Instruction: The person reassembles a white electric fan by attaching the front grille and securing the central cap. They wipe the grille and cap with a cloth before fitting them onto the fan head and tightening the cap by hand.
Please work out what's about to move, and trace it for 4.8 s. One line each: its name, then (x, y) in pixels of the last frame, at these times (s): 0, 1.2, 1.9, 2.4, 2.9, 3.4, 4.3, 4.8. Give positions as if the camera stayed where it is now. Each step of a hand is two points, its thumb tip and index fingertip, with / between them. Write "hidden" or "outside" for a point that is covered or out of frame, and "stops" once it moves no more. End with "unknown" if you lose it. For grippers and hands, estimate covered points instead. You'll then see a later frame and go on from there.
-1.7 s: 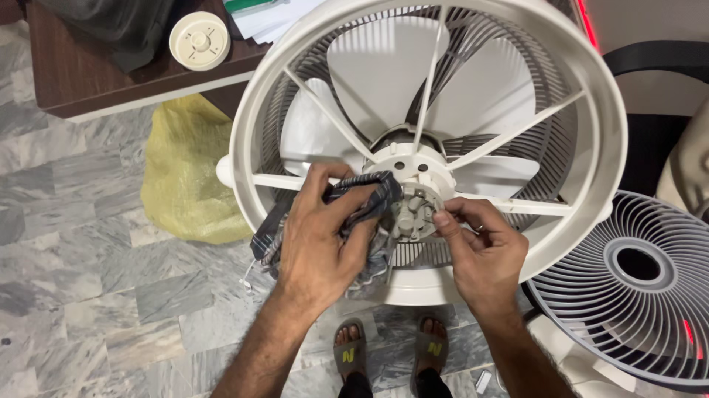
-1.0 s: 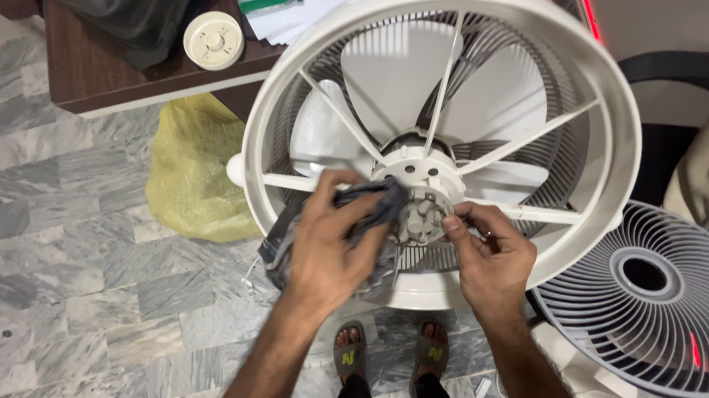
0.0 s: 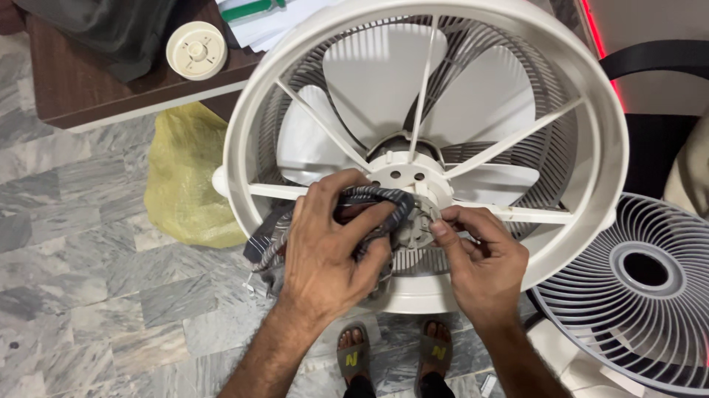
dark patterned cloth: (330, 234) (325, 238) (336, 261) (347, 272) (358, 294) (353, 292) (346, 322) (345, 316)
left hand: (386, 234)/(390, 203) (372, 268)/(367, 234) (383, 261)/(381, 229) (361, 273)/(365, 245) (329, 288)/(347, 276) (377, 295)/(378, 278) (336, 331)/(333, 304) (334, 328)/(330, 302)
right hand: (440, 226)/(442, 213) (439, 223)/(442, 211) (442, 221)/(445, 210) (442, 221)/(444, 211) (442, 219)/(445, 206) (439, 225)/(466, 196) (414, 254)/(423, 190) (377, 230)/(460, 203)

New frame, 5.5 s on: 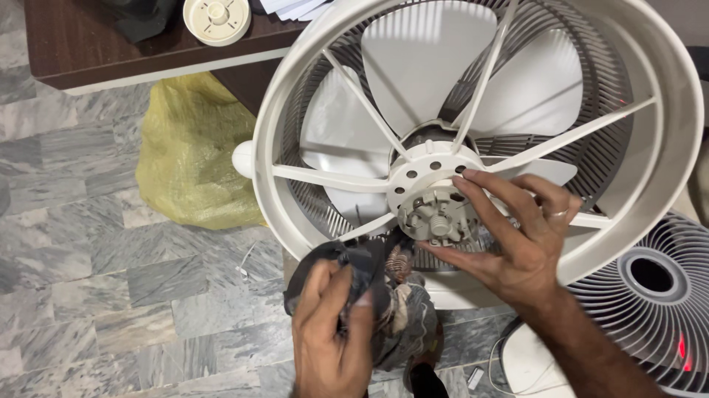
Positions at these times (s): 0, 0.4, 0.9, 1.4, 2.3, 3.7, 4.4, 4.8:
dark patterned cloth: (366, 296) (356, 235) (356, 239) (349, 244) (382, 261) (366, 236) (360, 253) (355, 246)
white electric fan: (459, 144) (459, 145) (458, 146) (458, 145) (460, 151) (452, 125) (444, 138) (456, 139)
left hand: (358, 296)/(358, 274) (414, 228)/(423, 207) (395, 243)/(402, 223) (381, 248)/(386, 230) (392, 244)/(399, 212) (393, 234)/(390, 197) (381, 255)/(389, 222) (443, 272)/(422, 222)
right hand: (425, 255)/(463, 186) (426, 251)/(463, 182) (420, 248)/(462, 183) (416, 246)/(462, 183) (421, 260)/(458, 197) (467, 259)/(504, 237) (449, 233)/(422, 230) (453, 235)/(420, 235)

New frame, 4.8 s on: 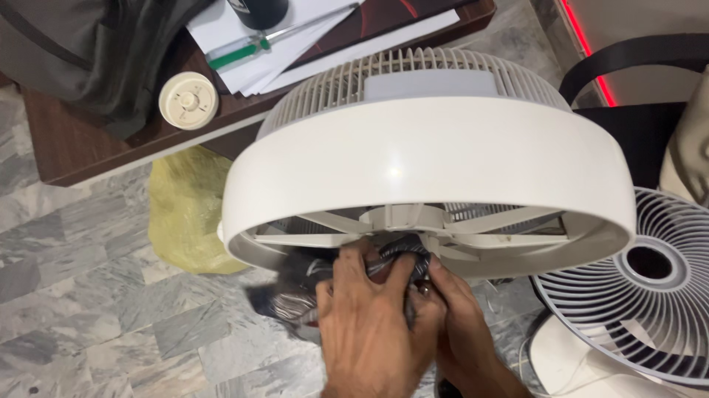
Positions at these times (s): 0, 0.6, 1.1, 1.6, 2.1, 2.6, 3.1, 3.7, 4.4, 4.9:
dark patterned cloth: (343, 287) (356, 286) (341, 289) (327, 272) (333, 306) (347, 293) (354, 288) (336, 292) (350, 299) (344, 286)
white electric fan: (421, 177) (422, 181) (415, 178) (409, 177) (406, 181) (413, 180) (412, 177) (416, 180) (420, 176) (404, 179)
left hand: (423, 302)/(401, 256) (413, 298)/(394, 264) (464, 299)/(414, 264) (487, 280)/(429, 227) (398, 326)/(345, 278) (440, 313)/(387, 261) (442, 311)/(385, 264) (403, 261)/(398, 267) (315, 261)/(345, 262) (406, 265)/(377, 260)
right hand: (434, 260)/(405, 262) (435, 267)/(410, 271) (449, 276)/(407, 264) (427, 278)/(394, 269) (427, 263)/(395, 264) (431, 264)/(399, 263) (428, 263)/(396, 265) (420, 276)/(397, 275) (435, 255)/(401, 257) (424, 268)/(391, 275)

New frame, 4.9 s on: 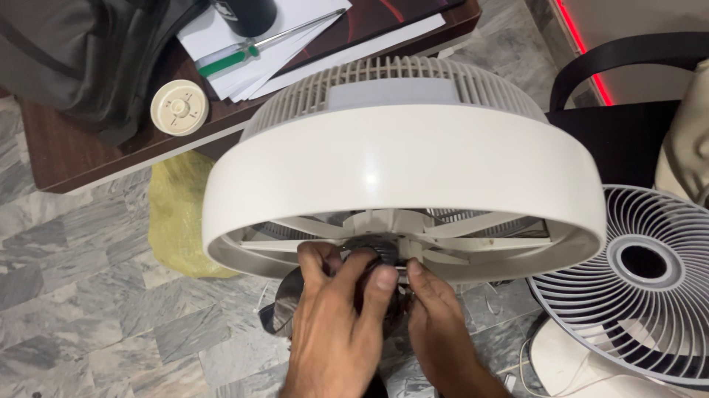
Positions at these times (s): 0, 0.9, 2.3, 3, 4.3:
dark patterned cloth: (338, 287) (331, 291) (340, 285) (345, 290) (352, 344)
white electric fan: (399, 179) (387, 182) (401, 184) (402, 182) (418, 175)
left hand: (397, 266)/(371, 261) (359, 293)/(332, 264) (356, 255)/(373, 262) (372, 281)/(354, 260) (361, 351)/(346, 320)
right hand: (419, 268)/(388, 276) (408, 279)/(389, 268) (412, 278)/(392, 273) (416, 277)/(395, 272) (372, 348)/(378, 332)

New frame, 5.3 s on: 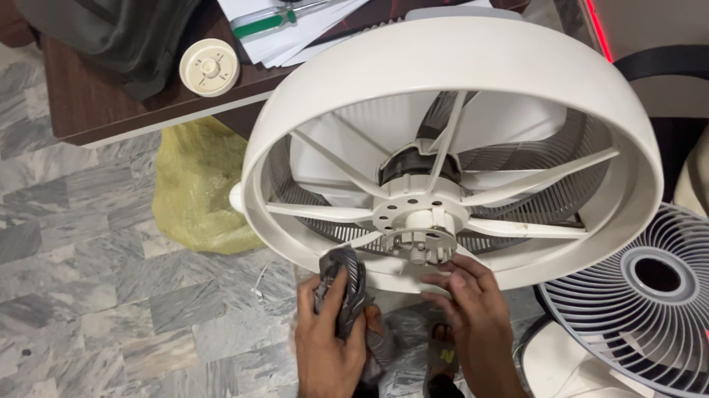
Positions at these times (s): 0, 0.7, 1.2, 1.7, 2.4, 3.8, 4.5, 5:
dark patterned cloth: (348, 304) (383, 271) (386, 297) hidden hidden (392, 274) (409, 296) (415, 290)
white electric fan: (439, 166) (435, 174) (447, 187) (447, 223) (444, 181) (423, 166) (424, 157) (424, 157)
left hand: (358, 312)/(346, 267) (392, 276)/(388, 243) (393, 282)/(391, 261) (393, 262)/(382, 233) (383, 281)/(379, 274) (396, 231)/(385, 220) (371, 239)/(380, 240) (360, 248)/(380, 237)
right hand: (460, 272)/(452, 258) (440, 249)/(400, 244) (453, 263)/(418, 259) (464, 262)/(428, 254) (450, 246)/(415, 236) (443, 219)/(402, 216) (460, 252)/(491, 220) (449, 247)/(448, 228)

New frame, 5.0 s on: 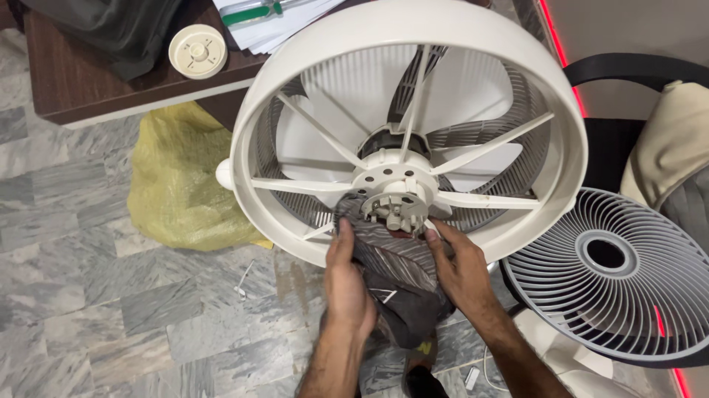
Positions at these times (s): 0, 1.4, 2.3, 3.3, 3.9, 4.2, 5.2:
dark patterned cloth: (397, 271) (392, 340) (371, 360) (339, 351) (327, 344) (323, 350) (231, 317)
left hand: (347, 228)/(365, 222) (393, 351)/(376, 321) (356, 385)/(352, 357) (321, 374)/(308, 348) (308, 358)/(302, 339) (308, 360)/(301, 340) (296, 326)/(284, 288)
right hand: (429, 232)/(429, 216) (400, 370)/(404, 332) (384, 248)/(379, 233) (436, 310)/(422, 284) (406, 341)/(415, 298) (398, 315)/(396, 280) (489, 268)/(497, 251)

